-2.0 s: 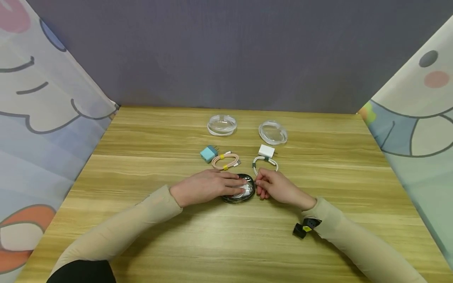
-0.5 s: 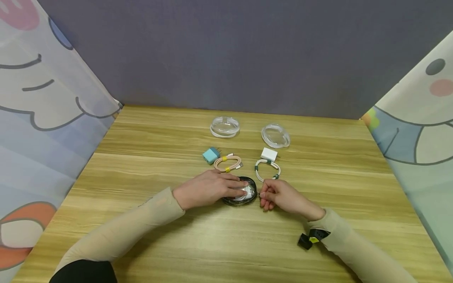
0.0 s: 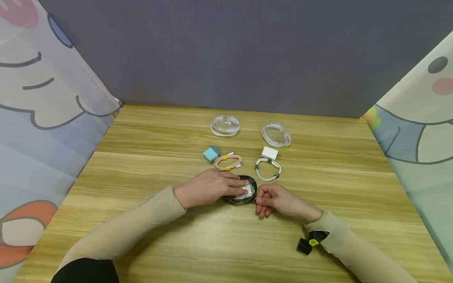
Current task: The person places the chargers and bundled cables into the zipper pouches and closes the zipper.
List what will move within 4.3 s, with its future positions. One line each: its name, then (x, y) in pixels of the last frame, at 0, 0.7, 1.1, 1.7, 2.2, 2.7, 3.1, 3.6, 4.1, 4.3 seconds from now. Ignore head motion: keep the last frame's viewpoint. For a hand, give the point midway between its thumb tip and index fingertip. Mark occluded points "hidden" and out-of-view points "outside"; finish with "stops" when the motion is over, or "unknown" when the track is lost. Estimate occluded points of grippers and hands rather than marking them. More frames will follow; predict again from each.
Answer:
black-rimmed clear zipper pouch: (240, 189) (239, 189) (233, 191) (209, 187) (181, 168) (166, 158) (165, 158) (168, 158) (168, 158) hidden
left hand: (237, 195) (237, 195) (231, 205) (204, 200) (176, 178) (162, 166) (164, 163) (184, 148) (211, 125) (216, 119)
right hand: (257, 207) (257, 206) (257, 202) (258, 191) (255, 181) (257, 178) (257, 178) (251, 168) (232, 155) (225, 151)

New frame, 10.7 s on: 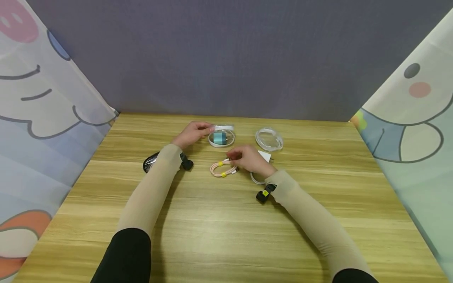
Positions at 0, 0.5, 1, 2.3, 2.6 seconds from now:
coiled pink cable with yellow ties: (224, 168) (224, 170) (225, 163) (225, 140) (225, 139)
right hand: (227, 160) (226, 163) (229, 156) (233, 134) (233, 134)

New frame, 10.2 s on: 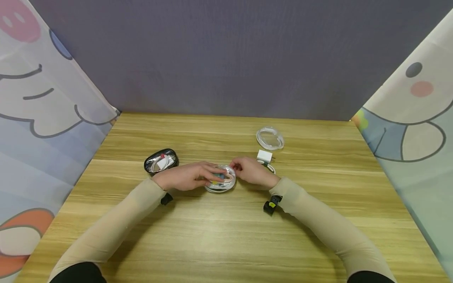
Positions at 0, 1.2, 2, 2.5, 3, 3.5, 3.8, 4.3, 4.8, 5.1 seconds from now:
right hand: (232, 173) (230, 173) (231, 176) (235, 186) (236, 178) (235, 174) (236, 173) (237, 178) stops

